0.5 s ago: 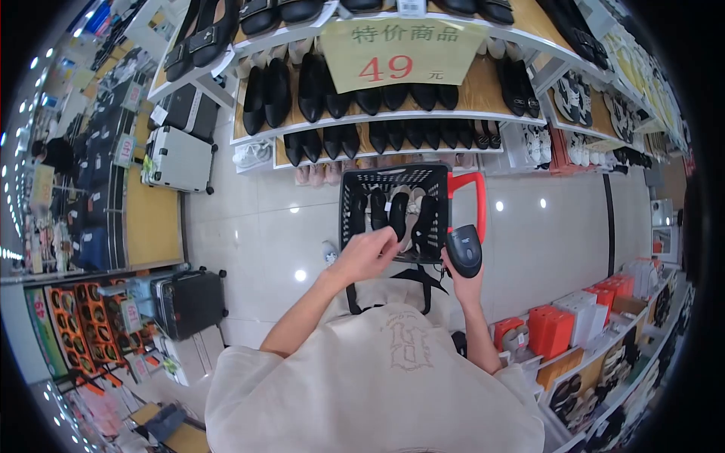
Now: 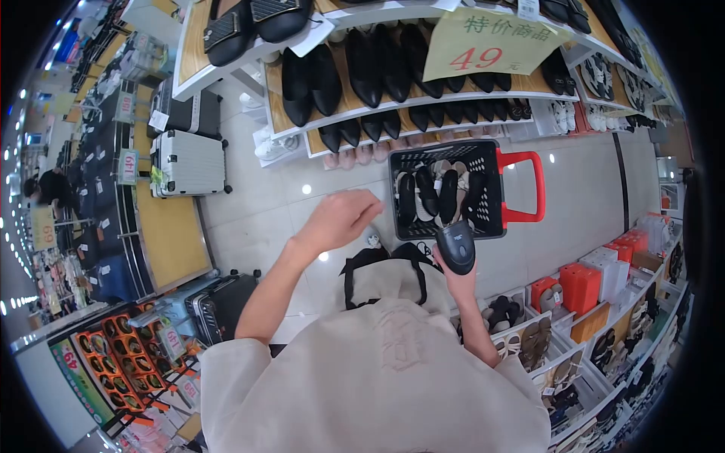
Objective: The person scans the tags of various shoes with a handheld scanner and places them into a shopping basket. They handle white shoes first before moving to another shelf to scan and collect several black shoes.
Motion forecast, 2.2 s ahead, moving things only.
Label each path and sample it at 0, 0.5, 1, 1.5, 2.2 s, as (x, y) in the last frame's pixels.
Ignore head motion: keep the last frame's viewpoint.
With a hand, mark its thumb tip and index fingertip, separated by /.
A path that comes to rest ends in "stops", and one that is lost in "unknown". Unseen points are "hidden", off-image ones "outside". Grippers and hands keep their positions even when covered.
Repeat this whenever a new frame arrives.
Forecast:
black handheld barcode scanner: (457, 247) (441, 219) (448, 142) (484, 81) (456, 86)
black flat shoe with buckle: outside outside outside (401, 18) (382, 12)
left hand: (378, 210)/(374, 207) (344, 54)/(340, 14) outside (375, 107)/(396, 74) (398, 103)/(396, 30)
right hand: (437, 253)/(438, 248) (417, 223)/(420, 216) (422, 150)/(433, 139) (447, 81)/(454, 56) (404, 96)/(437, 55)

